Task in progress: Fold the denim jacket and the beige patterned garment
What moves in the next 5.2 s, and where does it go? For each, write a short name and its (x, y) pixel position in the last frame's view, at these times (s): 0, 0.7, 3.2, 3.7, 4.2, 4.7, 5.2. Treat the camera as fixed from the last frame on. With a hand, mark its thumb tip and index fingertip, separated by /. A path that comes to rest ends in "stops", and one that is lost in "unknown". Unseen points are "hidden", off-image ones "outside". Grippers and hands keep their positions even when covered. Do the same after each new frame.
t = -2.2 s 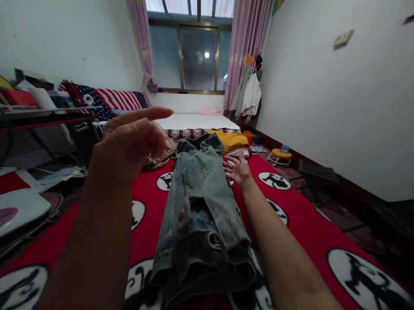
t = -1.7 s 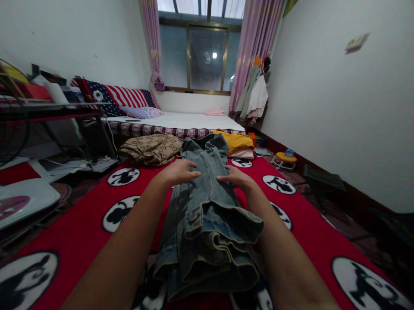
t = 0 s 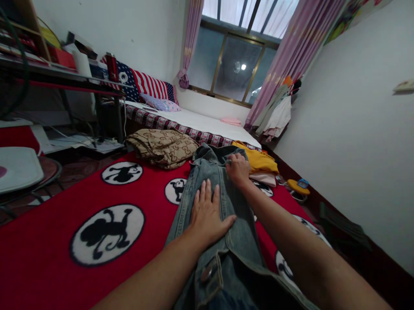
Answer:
blue denim jacket: (217, 220) (221, 250) (219, 187) (222, 188) (219, 192) (219, 190) (223, 190)
left hand: (232, 215)/(217, 186) (219, 199)/(217, 183) (198, 164)/(193, 168) (208, 166)/(206, 155) (222, 174)/(219, 167) (222, 179)/(213, 170) (218, 181)/(209, 174)
right hand: (228, 166)/(227, 161) (251, 222)/(236, 200) (244, 181)/(242, 184) (248, 180)/(252, 168) (224, 175)/(228, 169) (224, 178)/(229, 172) (228, 184)/(233, 179)

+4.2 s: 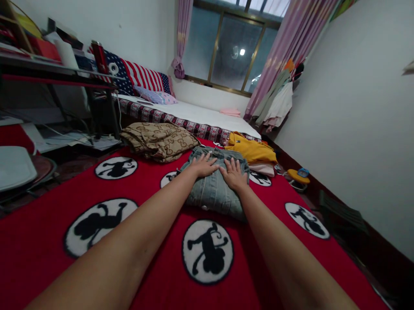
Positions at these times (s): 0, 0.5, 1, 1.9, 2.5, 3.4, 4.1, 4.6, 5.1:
left hand: (219, 165)/(216, 158) (219, 169)/(210, 162) (215, 172)/(206, 165) (174, 175)/(178, 164) (186, 170)/(181, 166) (188, 170)/(180, 164) (196, 175)/(202, 175) (193, 172)/(185, 157) (190, 168)/(184, 157)
right hand: (221, 166)/(225, 160) (221, 168)/(226, 162) (225, 174)/(231, 169) unknown

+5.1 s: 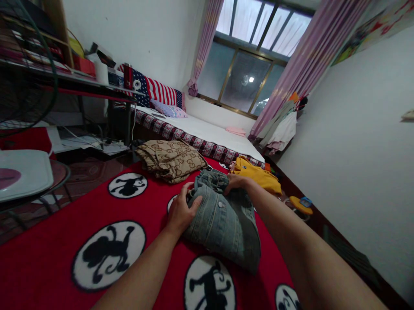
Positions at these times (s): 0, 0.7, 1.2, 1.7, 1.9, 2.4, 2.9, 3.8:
blue denim jacket: (224, 215) (237, 173) (258, 165) (260, 172) (270, 177) stops
beige patterned garment: (171, 160) (171, 160) (171, 160) (171, 160) (171, 160) (171, 160) (176, 159) (222, 252)
left hand: (199, 196)/(193, 183) (181, 185)/(180, 182) (191, 189)/(187, 184) (195, 193)/(192, 188) (194, 197)/(193, 188) (179, 183)/(181, 172) (168, 158)/(153, 148) outside

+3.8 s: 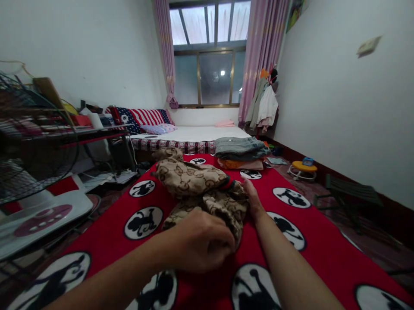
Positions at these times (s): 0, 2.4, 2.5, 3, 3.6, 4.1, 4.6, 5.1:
beige patterned garment: (201, 191) (209, 206) (210, 206) (208, 213) (220, 208) (221, 214) (214, 209) (215, 216)
left hand: (219, 239)/(227, 243) (165, 174)/(161, 167) (175, 180)/(176, 176) (206, 204)/(213, 204) (205, 202)/(209, 192) (209, 209)/(208, 205) (143, 189)/(141, 187) (207, 208)/(220, 210)
right hand: (244, 179)/(240, 176) (248, 162)/(255, 155) (237, 162)/(240, 154) (215, 191)/(209, 178) (294, 152)/(318, 142) (207, 198)/(212, 192) (221, 193)/(222, 189) (220, 200)/(224, 204)

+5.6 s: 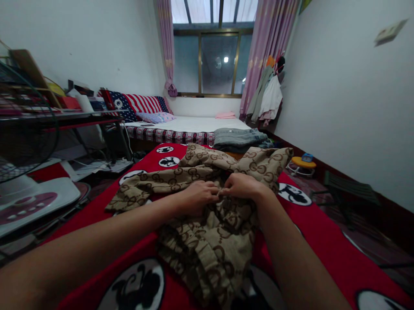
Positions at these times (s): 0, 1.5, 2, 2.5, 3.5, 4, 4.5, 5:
beige patterned garment: (210, 211) (193, 218) (191, 217) (185, 219) (200, 212) (207, 209) (204, 209) (208, 218)
left hand: (203, 206)/(213, 204) (188, 174)/(186, 170) (205, 162)/(207, 151) (178, 180)/(177, 176) unknown
right hand: (222, 192)/(229, 196) (225, 181)/(223, 181) (215, 174)/(212, 166) (218, 188)/(219, 188) unknown

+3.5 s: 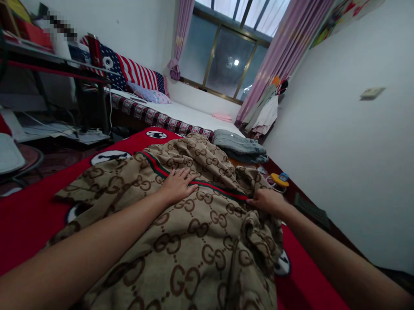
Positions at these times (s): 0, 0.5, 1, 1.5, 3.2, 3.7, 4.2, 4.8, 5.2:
beige patterned garment: (186, 216) (192, 214) (189, 212) (195, 225) (181, 215) (181, 217) (190, 215) (183, 214) (181, 220)

